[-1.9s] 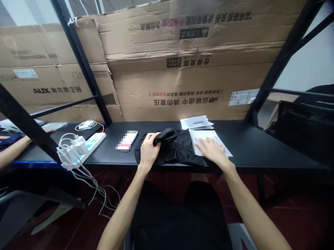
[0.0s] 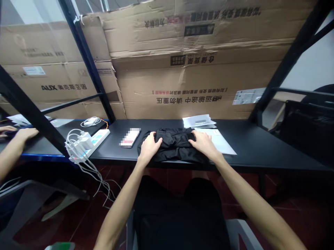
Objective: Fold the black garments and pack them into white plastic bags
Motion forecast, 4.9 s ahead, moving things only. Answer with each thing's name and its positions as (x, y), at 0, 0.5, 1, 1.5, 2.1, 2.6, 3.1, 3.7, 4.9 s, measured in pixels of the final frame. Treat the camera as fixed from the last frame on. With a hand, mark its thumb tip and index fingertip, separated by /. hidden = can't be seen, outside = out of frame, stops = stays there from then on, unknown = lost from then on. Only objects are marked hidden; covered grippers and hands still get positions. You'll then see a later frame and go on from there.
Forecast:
black garment: (175, 140) (176, 141) (181, 141) (170, 140) (172, 145) (172, 151) (174, 147) stops
left hand: (161, 139)/(156, 134) (163, 137)/(159, 131) (171, 140)/(171, 135) (144, 139)/(143, 133) (141, 141)/(150, 136) (138, 149)/(147, 148) (155, 142)/(162, 142) (158, 129)/(159, 128) (159, 151)/(161, 151)
right hand: (191, 139)/(191, 135) (194, 138)/(193, 134) (193, 136)/(193, 135) (195, 136)/(195, 135) (204, 143)/(203, 142) (208, 152)/(202, 154) (195, 143)/(194, 145) (193, 125)/(191, 125) (192, 151)/(190, 152)

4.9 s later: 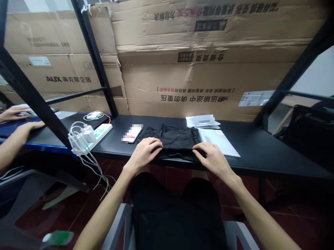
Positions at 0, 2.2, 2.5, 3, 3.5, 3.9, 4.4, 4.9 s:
black garment: (176, 142) (179, 150) stops
white plastic bag: (202, 121) (197, 120) (194, 116) (174, 137) (172, 139) stops
left hand: (161, 148)/(163, 149) (166, 142)/(170, 139) (165, 140)/(170, 136) (172, 144)/(177, 141) (179, 147)/(181, 147) (181, 148)/(181, 147) (181, 148)/(180, 148) (175, 144)/(174, 144)
right hand: (194, 150)/(192, 151) (203, 115)/(203, 116) (200, 116)/(202, 116) (183, 139)/(185, 140) (188, 147)/(188, 146) (184, 150)/(184, 148) (185, 149)/(183, 150) (187, 147)/(186, 148)

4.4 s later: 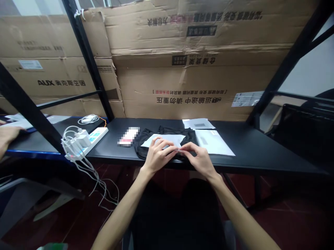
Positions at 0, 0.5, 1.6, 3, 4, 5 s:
white plastic bag: (164, 141) (167, 141) (170, 139) (171, 141) (172, 145) (180, 151)
left hand: (177, 149)/(177, 149) (171, 145)/(171, 146) (154, 139)/(154, 138) (162, 144)/(164, 145) (160, 147)/(166, 143) (165, 148)/(173, 149)
right hand: (181, 150)/(180, 151) (183, 148)/(182, 149) (188, 143)/(189, 144) (186, 144)/(187, 146) (175, 156)/(174, 157) (184, 144)/(179, 145)

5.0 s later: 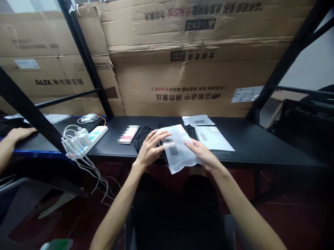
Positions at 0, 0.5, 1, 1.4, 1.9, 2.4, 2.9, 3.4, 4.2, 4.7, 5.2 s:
white plastic bag: (179, 147) (206, 133) (213, 136) (208, 137) (213, 138) stops
black garment: hidden (168, 143) (158, 133) (156, 133) (160, 131) (179, 141) (177, 136) (174, 135) (176, 138) (177, 137) (169, 137)
left hand: (165, 145)/(172, 146) (154, 142)/(165, 138) (151, 136)/(154, 130) (152, 136)/(154, 130) (155, 138)/(154, 131) (175, 152)/(176, 141) (167, 138)/(168, 135) (161, 132)/(159, 128) (172, 133)/(165, 126) (162, 131)/(163, 127) (144, 130)/(144, 127)
right hand: (183, 140)/(179, 141) (212, 132)/(212, 129) (220, 132)/(220, 132) (211, 136)/(210, 135) (188, 137)/(184, 136) (182, 140)/(181, 139) (184, 132)/(183, 131) (190, 130)/(190, 129) stops

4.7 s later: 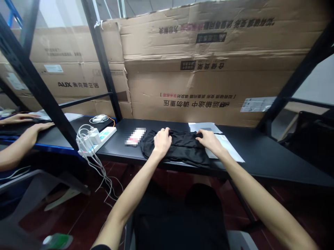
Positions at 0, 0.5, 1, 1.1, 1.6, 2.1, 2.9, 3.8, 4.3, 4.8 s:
black garment: (183, 143) (176, 142) (176, 141) (176, 143) (174, 149) (181, 147) (183, 145) (183, 145) stops
left hand: (169, 136)/(170, 131) (151, 133)/(151, 130) (148, 132)/(151, 130) (146, 134)/(150, 133) (142, 143)/(147, 147) (163, 141)/(167, 139) (170, 130)/(172, 127) (171, 143)/(171, 136) (164, 142)/(167, 139) (164, 142)/(167, 140)
right hand: (197, 137)/(196, 135) (198, 137)/(198, 134) (204, 138)/(203, 136) (206, 141)/(204, 140) (206, 158)/(206, 160) (201, 146)/(200, 145) (195, 130)/(195, 126) (186, 143)/(186, 140) (213, 127)/(218, 126) unknown

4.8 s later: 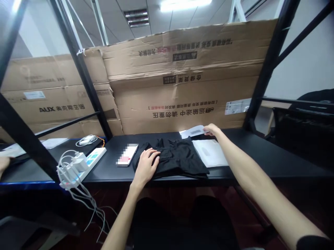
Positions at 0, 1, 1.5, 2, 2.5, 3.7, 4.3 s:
white plastic bag: (190, 137) (171, 148) (166, 154) (165, 155) (166, 156) (169, 154) (172, 156)
left hand: (157, 157)/(160, 154) (161, 158)/(163, 152) (176, 166)/(177, 164) (176, 166)/(177, 166) (173, 164)/(174, 165) (153, 159)/(155, 157) (163, 163)/(166, 156)

